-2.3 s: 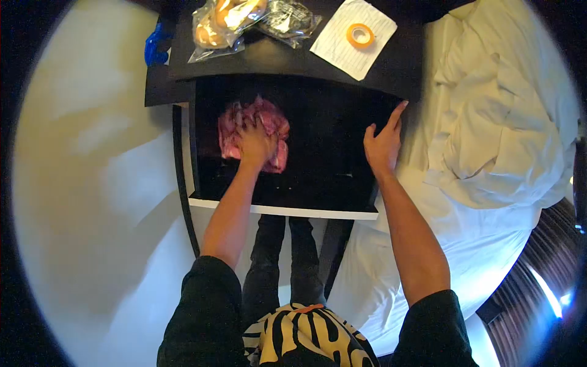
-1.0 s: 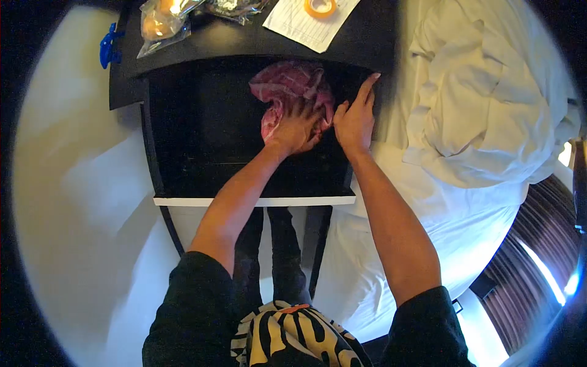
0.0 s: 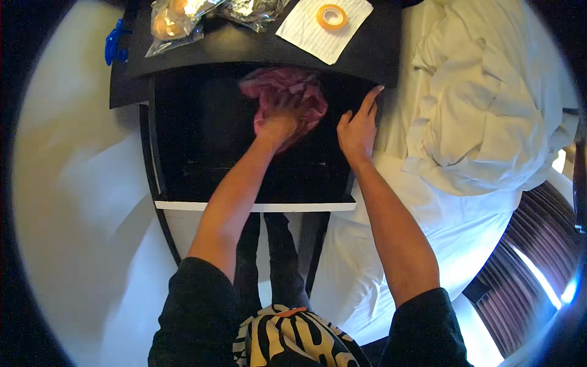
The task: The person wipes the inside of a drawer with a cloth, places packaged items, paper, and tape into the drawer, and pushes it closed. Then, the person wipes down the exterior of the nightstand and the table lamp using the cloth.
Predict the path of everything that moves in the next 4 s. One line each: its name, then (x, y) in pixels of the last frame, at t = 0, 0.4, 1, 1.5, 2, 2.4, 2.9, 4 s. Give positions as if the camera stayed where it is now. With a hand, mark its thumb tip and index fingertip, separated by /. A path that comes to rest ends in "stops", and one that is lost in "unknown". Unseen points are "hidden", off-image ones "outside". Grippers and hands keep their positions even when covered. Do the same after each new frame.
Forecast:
pink checked cloth: (286, 103) (215, 114) (224, 137) (229, 115) (232, 130) (236, 133) (261, 139) (291, 129)
left hand: (302, 122)/(307, 99) (237, 120)/(226, 96) (251, 129)/(229, 105) (223, 98)/(214, 81) (215, 123)/(212, 116) (218, 140)/(212, 140) (250, 173)/(241, 171) (303, 155)/(305, 149)

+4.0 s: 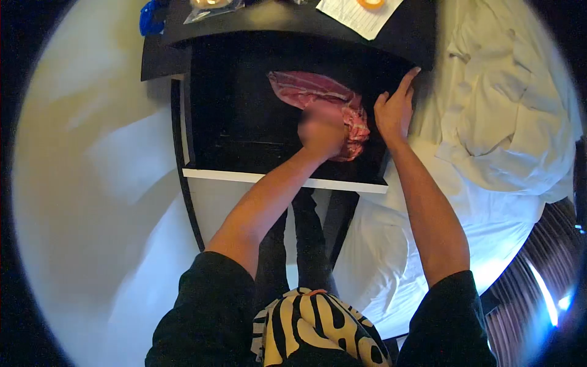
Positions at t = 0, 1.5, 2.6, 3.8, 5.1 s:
pink checked cloth: (328, 110) (354, 130) (346, 125) (291, 116) (314, 106)
left hand: (338, 136)/(340, 131) (353, 177)/(357, 170) (353, 164)/(357, 159) (252, 146)/(249, 144) (303, 124)/(302, 98)
right hand: (388, 94)/(420, 69) (388, 96)/(421, 72) (389, 94)/(420, 70) (388, 95)/(419, 72) (316, 121)/(326, 106)

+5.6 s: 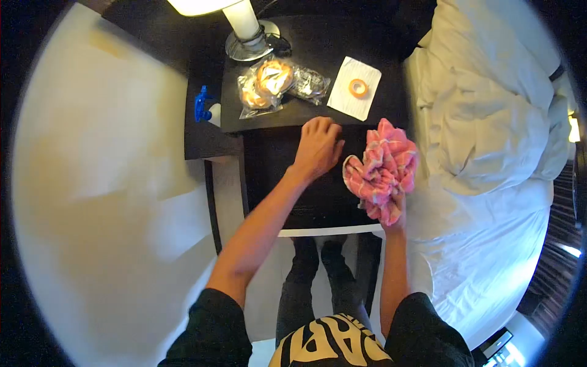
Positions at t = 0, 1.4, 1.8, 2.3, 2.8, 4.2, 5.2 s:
pink checked cloth: (382, 170) (355, 29) (330, 40) stops
pastry packet with dark printed label: (310, 84) (310, 84) (310, 84) (306, 79) (376, 131) (275, 151) (275, 151)
speckled bagel in clear packet: (274, 76) (274, 76) (274, 76) (274, 76) (274, 76) (274, 76) (309, 121)
left hand: (338, 144)/(339, 122) (362, 124)/(366, 85) (361, 124)/(361, 93) (359, 118)/(363, 89) (361, 124)/(364, 89) (249, 158)/(228, 136) (250, 155)/(233, 140)
right hand: (397, 189)/(390, 172) (356, 37)/(366, 35) (313, 63)/(321, 41) (303, 82)/(307, 62) (381, 134)/(384, 114) (278, 138)/(283, 131) (330, 129)/(327, 129)

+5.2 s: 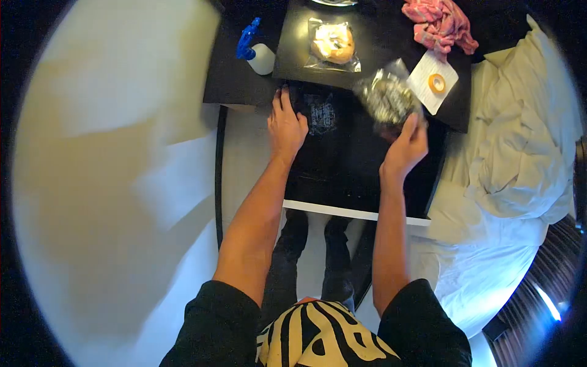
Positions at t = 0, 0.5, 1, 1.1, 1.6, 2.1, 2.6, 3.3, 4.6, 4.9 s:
speckled bagel in clear packet: (389, 97) (362, 123) (356, 120) stops
plain bagel in clear packet: (333, 44) (333, 44) (333, 44) (333, 44) (328, 42) (338, 39) (394, 142) (394, 131) stops
white sheet of paper: (433, 82) (433, 82) (433, 82) (433, 82) (433, 82) (433, 82) (433, 82) (433, 82) (423, 78) (415, 83)
orange tape roll: (437, 83) (437, 83) (437, 83) (437, 83) (437, 83) (437, 83) (437, 83) (437, 83) (429, 80) (422, 89)
right hand: (414, 115)/(406, 113) (374, 137)/(369, 135) (355, 137)/(350, 140) (358, 115)/(349, 123) (318, 69)/(332, 36) (345, 53)/(352, 35) (404, 149)/(395, 147) (392, 139)/(391, 134) (425, 75)/(441, 80) (418, 87)/(436, 91)

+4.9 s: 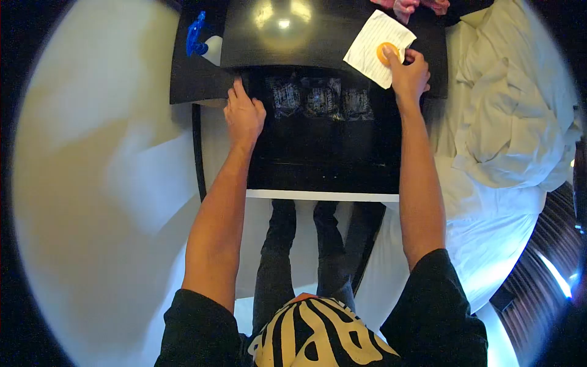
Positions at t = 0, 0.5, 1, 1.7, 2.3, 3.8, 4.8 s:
black drawer with white front: (332, 139) (332, 139) (332, 139) (332, 139) (332, 139) (342, 123) (338, 94)
white sheet of paper: (379, 49) (373, 68) (300, 135) (284, 141) (285, 143) (308, 115) hidden
orange tape roll: (388, 54) (380, 77) (310, 135) (293, 131) (294, 139) (301, 110) hidden
left hand: (253, 99)/(236, 78) (254, 97)/(238, 78) (260, 96)/(243, 77) (259, 98)/(243, 78) (261, 97)/(244, 79) (289, 154)/(292, 76) (282, 90)/(289, 72)
right hand: (382, 52)/(405, 55) (380, 70)/(400, 82) (306, 132)/(314, 123) (299, 133)/(289, 124) (304, 142)/(301, 129) (328, 157)/(363, 102) (339, 94)/(351, 73)

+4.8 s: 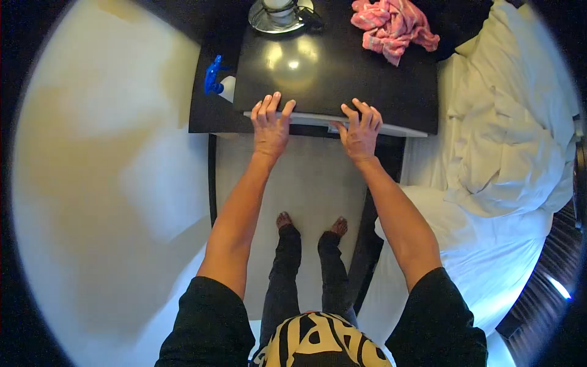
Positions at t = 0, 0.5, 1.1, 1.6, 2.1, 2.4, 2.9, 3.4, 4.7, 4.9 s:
pink checked cloth: (393, 27) (393, 27) (393, 27) (393, 27) (399, 19) (393, 24) (395, 26) (364, 59) (358, 71) (352, 74)
white spray bottle with blue trigger: (221, 84) (221, 84) (221, 84) (221, 84) (221, 84) (221, 84) (221, 84) (221, 84) (224, 106) (220, 146)
left hand: (287, 117)/(292, 101) (291, 117)/(291, 101) (296, 73)/(279, 51) (298, 76)/(281, 54) unknown
right hand: (334, 123)/(344, 106) (334, 120)/(344, 106) (334, 120)/(346, 106) (337, 119)/(353, 103) (388, 20)/(424, 12) (374, 34)/(404, 21) (385, 46)/(401, 32) (348, 88)/(371, 79) (350, 84)/(375, 75) (347, 90)/(369, 77)

